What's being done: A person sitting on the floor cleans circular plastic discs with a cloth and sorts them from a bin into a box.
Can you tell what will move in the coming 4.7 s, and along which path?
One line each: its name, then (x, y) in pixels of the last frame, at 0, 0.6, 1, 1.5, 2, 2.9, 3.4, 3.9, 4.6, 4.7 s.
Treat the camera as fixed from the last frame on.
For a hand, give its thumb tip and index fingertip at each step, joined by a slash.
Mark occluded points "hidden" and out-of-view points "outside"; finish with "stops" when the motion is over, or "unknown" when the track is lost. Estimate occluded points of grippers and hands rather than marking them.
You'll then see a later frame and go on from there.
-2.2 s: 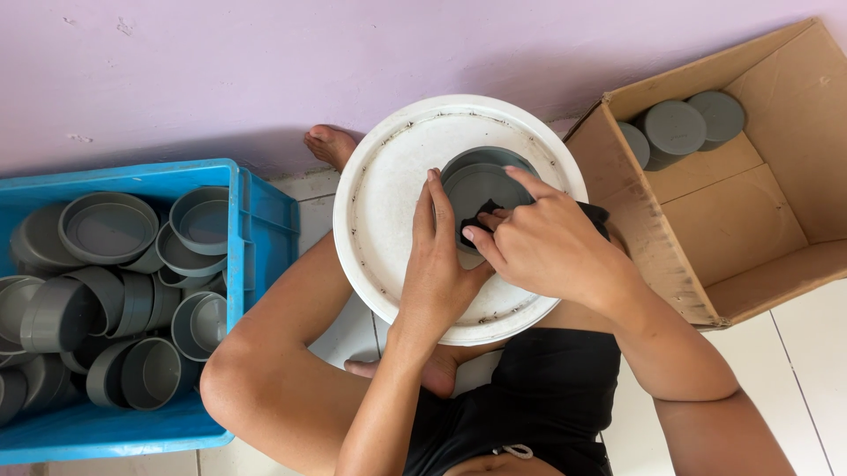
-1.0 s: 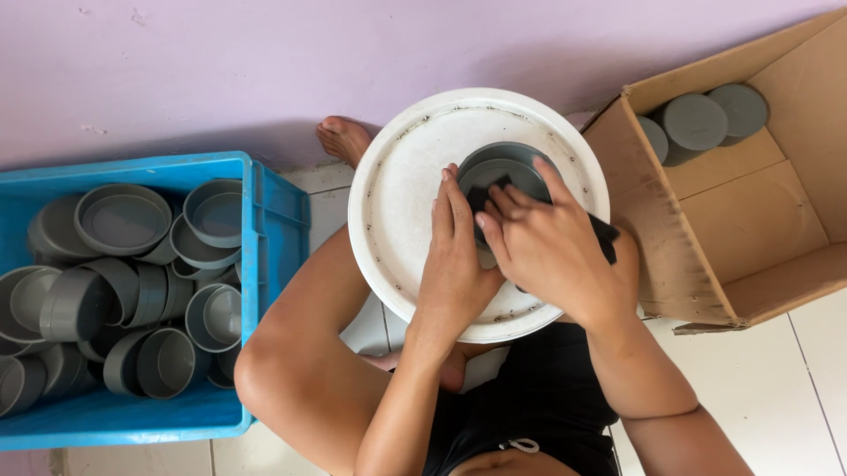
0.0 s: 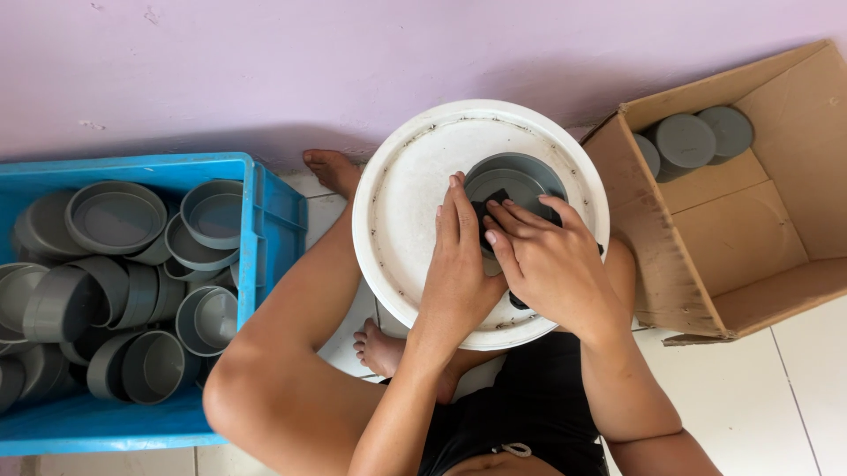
black cloth: (516, 225) (515, 223) (518, 216) (521, 212) (511, 220) (517, 223) (524, 245) (521, 260) (523, 250) (521, 263)
left hand: (518, 260)/(456, 181) (523, 262)/(459, 181) (508, 258)/(464, 181) (517, 263)/(465, 179) (498, 251)/(465, 176) (514, 259)/(459, 181) (488, 256)/(485, 171) (492, 257)/(476, 179) stops
right hand: (491, 235)/(485, 227) (496, 242)/(494, 233) (495, 242)/(501, 218) (499, 217)/(501, 190) (489, 238)/(494, 219) (499, 215)/(506, 196) (488, 228)/(505, 226) (494, 257)/(503, 254) (499, 226)/(506, 218) (498, 248)/(512, 247)

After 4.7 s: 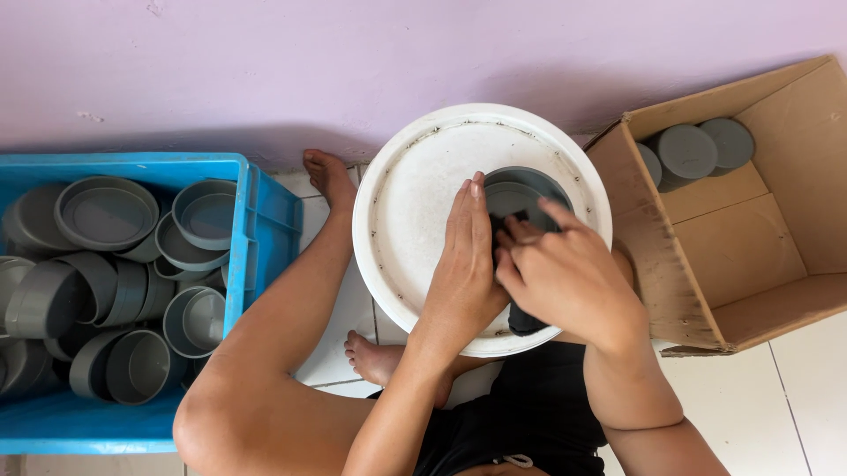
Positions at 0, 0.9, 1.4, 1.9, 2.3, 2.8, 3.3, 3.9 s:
black cloth: (519, 271) (521, 274) (519, 268) (514, 262) (523, 285) (521, 282) (531, 292) (570, 230)
left hand: (493, 259)/(475, 185) (487, 264)/(463, 191) (489, 260)/(465, 185) (491, 260)/(467, 187) (493, 263)/(471, 188) (493, 263)/(471, 188) (486, 258)/(472, 185) (527, 270)/(470, 185)
right hand: (496, 255)/(510, 255) (490, 256)/(491, 235) (498, 255)/(503, 238) (498, 252)/(505, 236) (485, 242)/(493, 236) (488, 248)/(497, 239) (480, 239)/(482, 221) (507, 232)/(525, 212)

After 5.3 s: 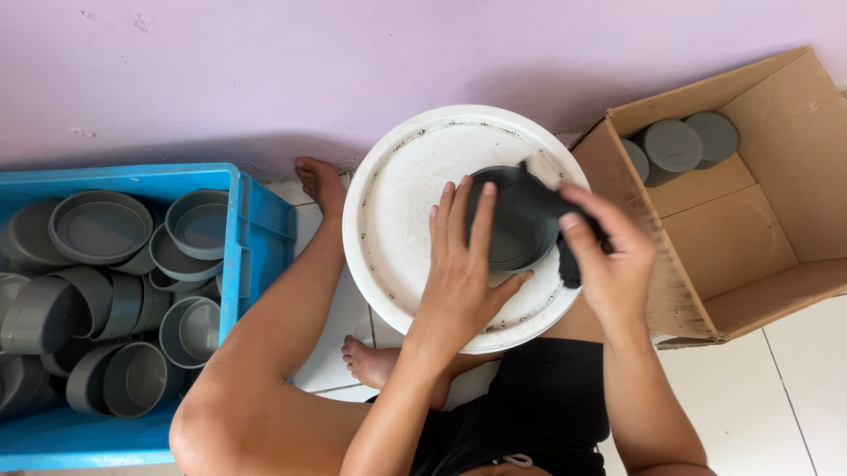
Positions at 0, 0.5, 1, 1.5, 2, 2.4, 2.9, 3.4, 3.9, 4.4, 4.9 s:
gray round plastic dish: (506, 219) (500, 219) (502, 224) (502, 220) (492, 215) (491, 210) (498, 209) (509, 223) (504, 219) (502, 224) (510, 228)
black cloth: (556, 216) (542, 178) (428, 224) (460, 165) (546, 248) (541, 234) (513, 160) (463, 178) (529, 160) (463, 172) (450, 202)
left hand: (526, 277)/(488, 184) (531, 267)/(512, 237) (521, 267)/(509, 237) (522, 267)/(509, 237) (485, 271)/(505, 228) (464, 255)/(481, 245) (544, 269)/(530, 253) (510, 279)/(512, 249) (516, 275)/(515, 239) (529, 288)/(511, 242) (529, 284)/(521, 250)
right hand: (565, 215)/(566, 188) (536, 193)/(555, 154) (412, 224)/(414, 232) (472, 176)/(456, 143) (526, 289)/(567, 225) (525, 269)/(562, 207) (507, 178)/(505, 131) (501, 180)/(464, 170) (539, 206)/(544, 156) (502, 181)/(463, 166) (480, 194)/(446, 194)

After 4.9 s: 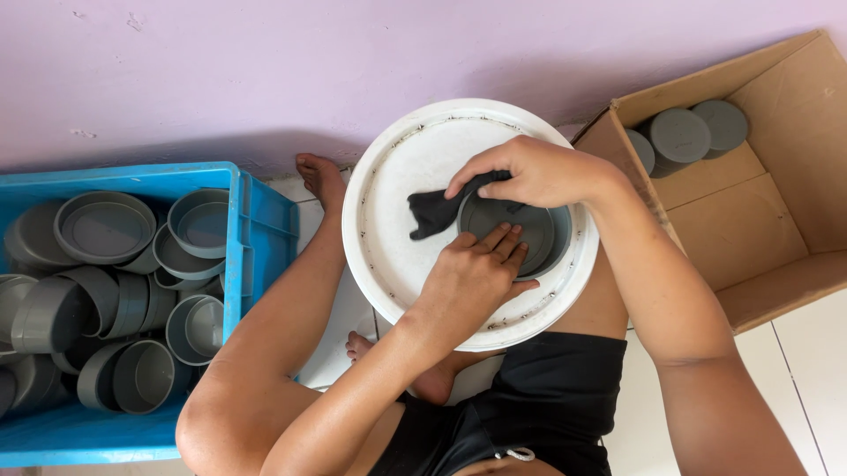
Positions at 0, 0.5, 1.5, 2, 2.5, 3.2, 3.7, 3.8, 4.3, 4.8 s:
gray round plastic dish: (513, 226) (509, 223) (516, 226) (515, 222) (516, 224) (492, 219) (482, 226) (502, 230) (506, 222) (493, 220)
black cloth: (453, 201) (529, 167) (450, 205) (509, 149) (488, 161) (490, 165) (517, 180) (482, 163) (447, 190) (554, 182)
left hand: (533, 282)/(525, 249) (536, 276)/(524, 243) (541, 273)/(517, 246) (547, 273)/(516, 248) (546, 274)/(517, 247) (529, 264)/(495, 243) (524, 271)/(489, 239) (526, 284)/(493, 244) (528, 277)/(509, 241) (527, 271)/(505, 238)
right hand: (483, 192)/(448, 193) (537, 206)/(540, 161) (487, 193)/(455, 194) (543, 189)/(530, 152) (516, 174)/(496, 155) (496, 171)/(485, 158) (516, 207)/(512, 171) (513, 186)/(492, 163) (481, 189)/(452, 179) (532, 230)/(559, 203)

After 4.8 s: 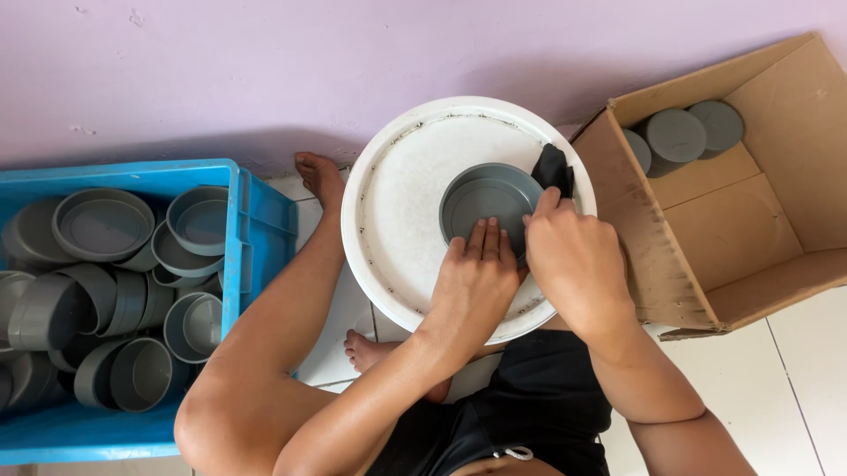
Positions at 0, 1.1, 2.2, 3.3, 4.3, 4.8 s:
gray round plastic dish: (492, 216) (495, 221) (496, 217) (501, 219) (538, 249) (525, 238)
black cloth: (552, 178) (500, 187) (535, 204) (553, 207) (605, 212) (547, 162)
left hand: (526, 266)/(504, 234) (522, 272)/(437, 196) (514, 274)/(430, 194) (522, 280)/(431, 196) (516, 269)/(494, 209) (537, 313)/(448, 164)
right hand: (530, 225)/(558, 199) (479, 224)/(481, 199) (483, 245)/(487, 241) (508, 264)/(505, 240) (550, 287)/(600, 246) (531, 217)/(560, 160)

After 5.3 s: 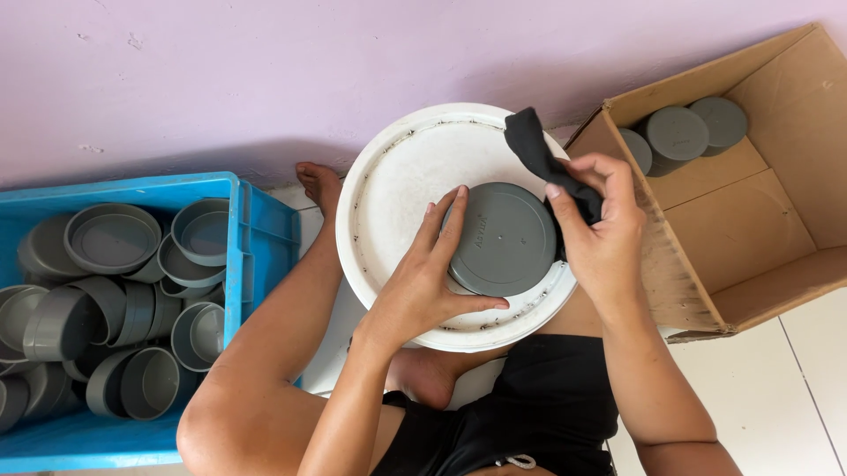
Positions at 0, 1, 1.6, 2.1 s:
black cloth: (553, 172) (479, 216) (506, 246) (494, 244)
left hand: (508, 316)/(464, 190) (497, 297)/(444, 189) (477, 289)/(468, 222) (459, 294)/(453, 216)
right hand: (552, 185)/(576, 162) (486, 267)/(459, 247) (485, 263)/(473, 212) (464, 243)/(455, 192)

